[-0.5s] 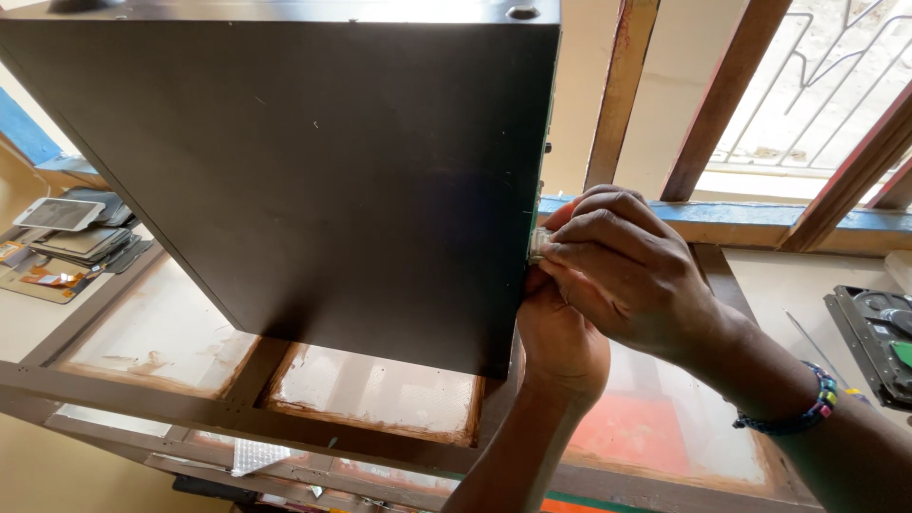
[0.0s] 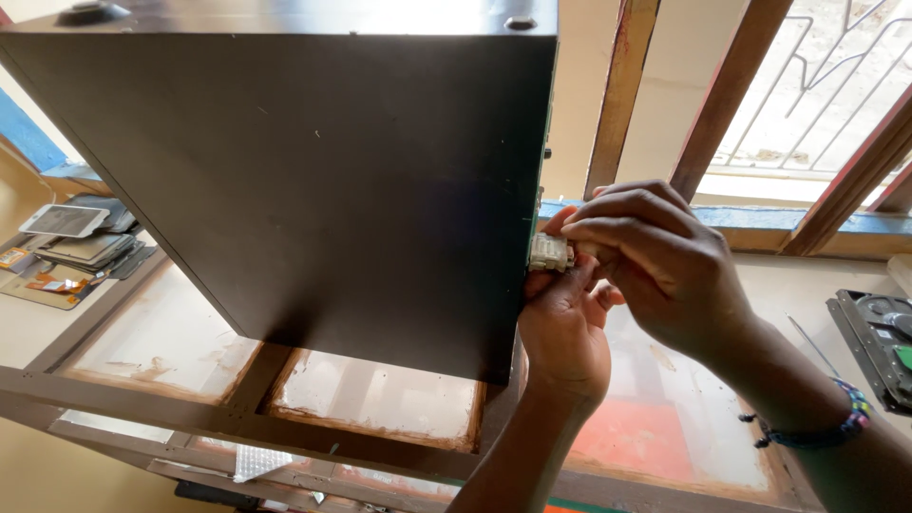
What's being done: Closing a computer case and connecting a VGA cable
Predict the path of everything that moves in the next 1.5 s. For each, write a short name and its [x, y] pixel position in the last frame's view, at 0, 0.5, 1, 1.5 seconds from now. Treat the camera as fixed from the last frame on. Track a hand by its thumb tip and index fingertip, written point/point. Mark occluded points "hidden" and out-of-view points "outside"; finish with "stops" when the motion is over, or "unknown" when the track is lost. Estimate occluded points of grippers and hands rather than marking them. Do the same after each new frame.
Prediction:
left hand: [593, 257]/[574, 213] [597, 279]/[610, 271] [609, 332]/[612, 339] [599, 403]/[563, 417]
right hand: [580, 243]/[568, 233] [610, 199]/[593, 204] [586, 243]/[577, 254] [590, 287]/[595, 321]

